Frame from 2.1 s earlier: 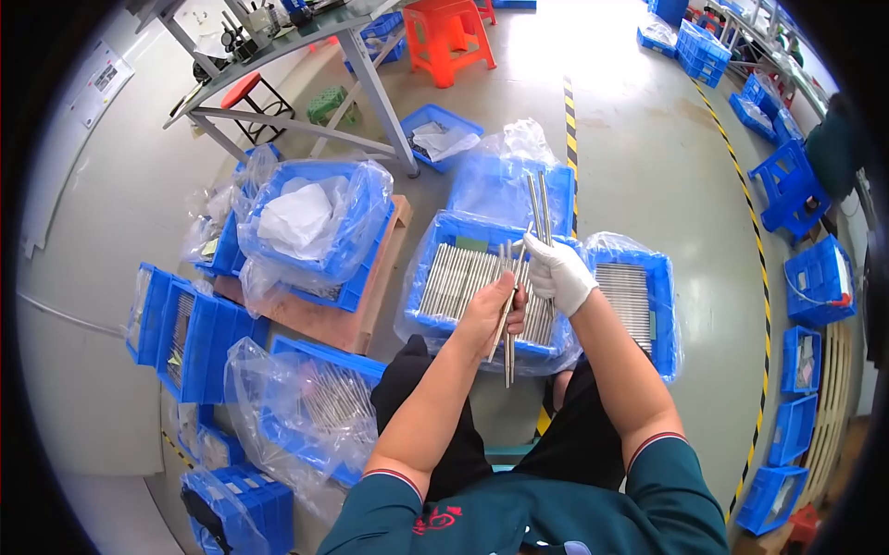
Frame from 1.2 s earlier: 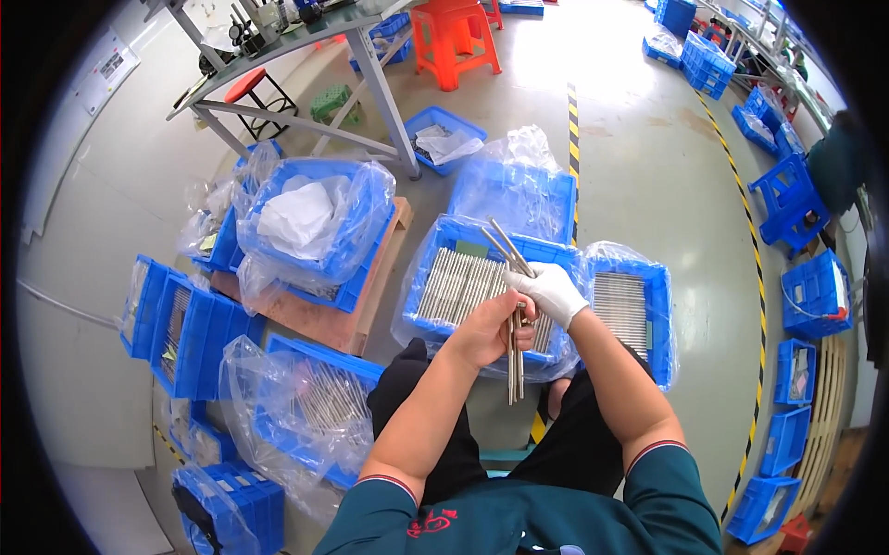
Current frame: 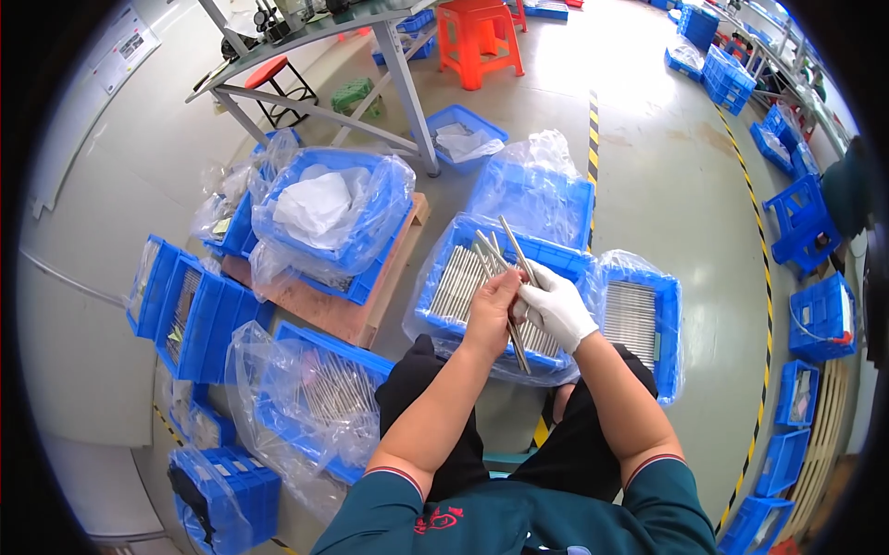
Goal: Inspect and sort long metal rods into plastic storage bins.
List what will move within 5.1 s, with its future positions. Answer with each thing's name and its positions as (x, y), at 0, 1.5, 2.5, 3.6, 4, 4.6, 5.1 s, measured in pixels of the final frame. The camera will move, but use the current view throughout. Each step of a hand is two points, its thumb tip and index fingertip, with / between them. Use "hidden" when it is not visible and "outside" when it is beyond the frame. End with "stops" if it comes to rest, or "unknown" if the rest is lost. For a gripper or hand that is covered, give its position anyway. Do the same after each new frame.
bunch of long metal rods: (508, 291) (514, 304) (506, 302) (503, 298) (540, 331) (541, 325) (525, 262)
left hand: (508, 269)/(525, 277) (510, 279)/(525, 300) (507, 270)/(522, 277) (499, 270)/(513, 280) (552, 311)/(550, 333) (546, 292)/(553, 317) (562, 304)/(556, 311)
right hand: (519, 281)/(509, 266) (529, 261)/(533, 281) (521, 295)/(521, 264) (517, 281)/(515, 307) (560, 243)/(564, 252) (537, 280)/(545, 307) (538, 226)/(526, 236)

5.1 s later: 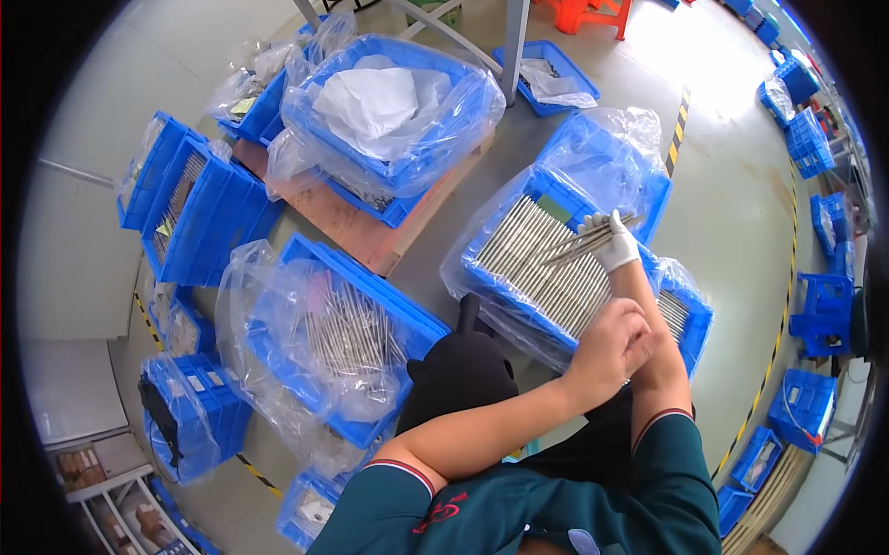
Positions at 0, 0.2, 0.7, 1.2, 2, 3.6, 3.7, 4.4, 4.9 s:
bunch of long metal rods: (589, 240) (562, 239) (556, 239) (509, 249) hidden hidden hidden hidden hidden
left hand: (661, 338)/(644, 335) (655, 339)/(637, 342) (656, 343)/(634, 354) (645, 341)/(631, 349) (649, 344)/(638, 354) (642, 352)/(628, 360) (643, 352)/(629, 360) (643, 358)/(632, 364) (631, 328)/(626, 350)
right hand: (615, 209)/(601, 215) (590, 208)/(576, 214) (523, 251)/(527, 250) (507, 263)/(509, 263) (516, 253)/(515, 251) (537, 220)/(538, 215) (537, 221)/(537, 215) (521, 257)/(520, 256) (679, 300)/(676, 298)

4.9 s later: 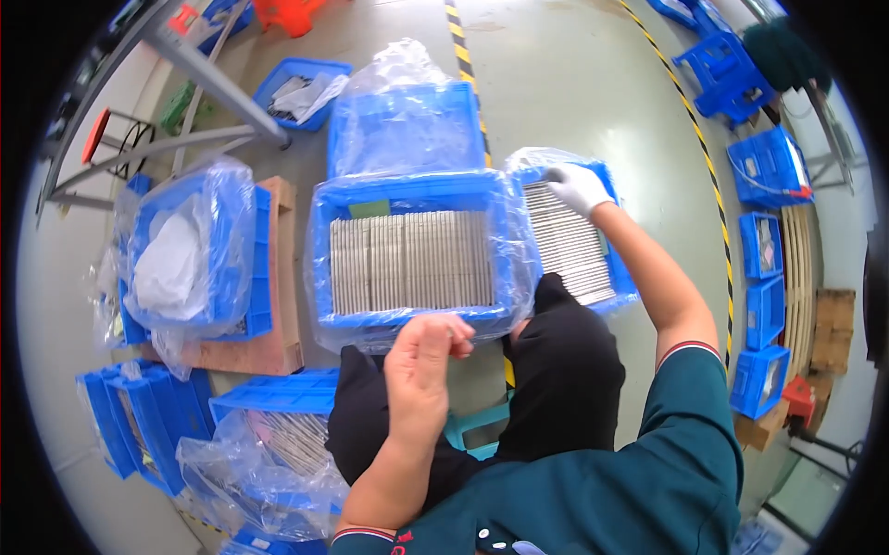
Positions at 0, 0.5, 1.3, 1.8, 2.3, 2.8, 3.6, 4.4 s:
bunch of long metal rods: hidden hidden (573, 280) (573, 277) (579, 277) (531, 207) (429, 278) (455, 237)
small metal ring gauge: hidden (460, 307) (430, 305) (423, 308) (380, 302) hidden hidden hidden
left hand: (430, 324)/(456, 339) (447, 294)/(464, 315) (413, 294)/(435, 310) (405, 297)/(429, 315) (357, 290)/(393, 307) (338, 264)/(377, 274) (314, 265)/(354, 262) (386, 278)/(421, 298)
right hand: (548, 188)/(546, 186) (590, 278)/(589, 276) (575, 278)/(575, 279) (574, 281)/(574, 282) (577, 288)/(583, 288) (522, 225)/(527, 235) (420, 295)/(426, 291) (428, 230)/(440, 245)

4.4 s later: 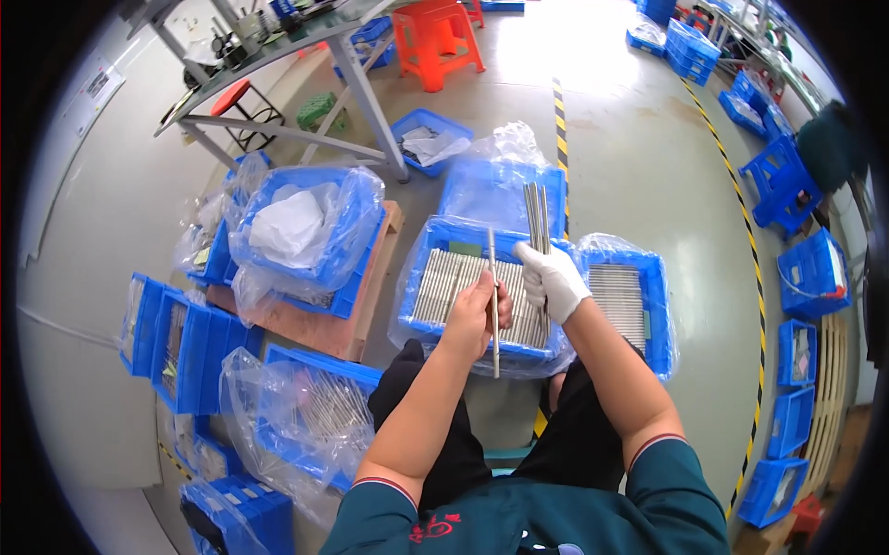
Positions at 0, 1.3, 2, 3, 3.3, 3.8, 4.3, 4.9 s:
bunch of long metal rods: (533, 257) (510, 267) (490, 280) (494, 284) (511, 278) (515, 279) (529, 293) (483, 279)
left hand: (481, 271)/(499, 294) (469, 268)/(476, 283) (425, 253)/(450, 256) (471, 268)/(489, 280) (484, 270)/(500, 299) (504, 283)/(515, 311) (501, 285)/(517, 317) (443, 261)/(463, 271)
right hand: (517, 248)/(522, 261) (505, 269)/(509, 280) (497, 289)/(489, 284) (491, 280)/(486, 281) (506, 254)/(515, 271) (505, 246)/(508, 262) (537, 230)/(538, 251) (507, 271)/(505, 284)

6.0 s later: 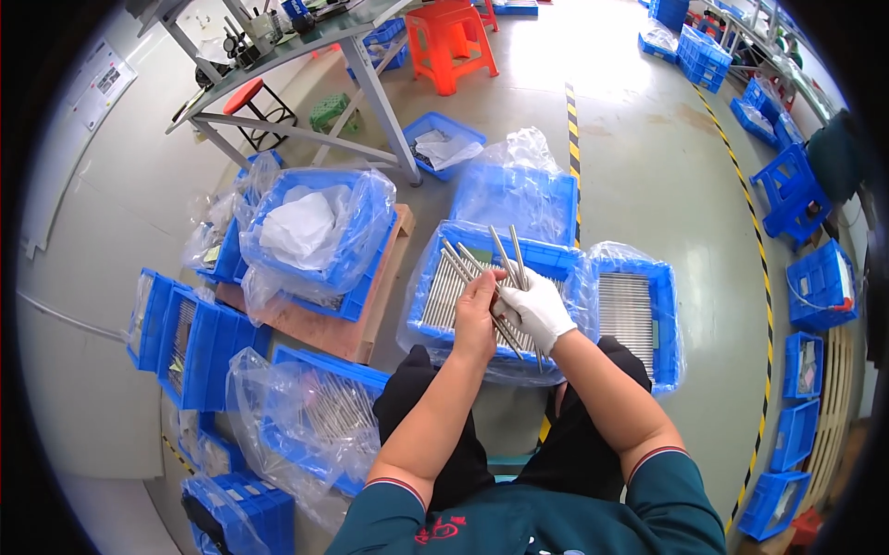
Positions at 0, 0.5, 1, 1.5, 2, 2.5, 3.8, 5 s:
bunch of long metal rods: (500, 291) (500, 296) (527, 299) (527, 306) (490, 298) (487, 300) (487, 301) (516, 320)
left hand: (486, 274)/(504, 276) (478, 273)/(494, 289) (522, 289)/(527, 315) (506, 290)/(520, 319) (466, 270)/(483, 286) (463, 270)/(487, 276) (466, 268)/(486, 271) (519, 297)/(524, 319)
right hand: (503, 286)/(498, 272) (516, 277)/(510, 277) (521, 247)/(524, 263) (539, 245)/(544, 268) (515, 279)/(517, 293) (507, 301)/(493, 282) (501, 296)/(505, 307) (528, 253)/(529, 274)

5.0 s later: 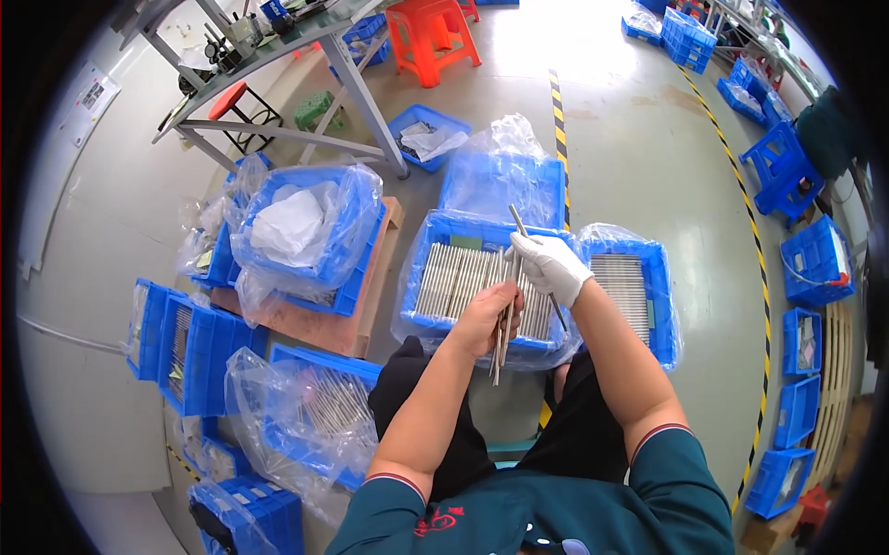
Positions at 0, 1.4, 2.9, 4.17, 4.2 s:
bunch of long metal rods: (507, 302) (466, 286) (482, 288) (514, 301) (516, 307)
left hand: (509, 279)/(515, 302) (443, 254)/(467, 258) (483, 264)/(500, 267) (513, 277)/(526, 303) (513, 274)/(528, 300)
right hand: (516, 235)/(517, 257) (497, 282)/(487, 262) (494, 270)/(492, 292) (508, 259)/(522, 290) (508, 258)/(526, 288)

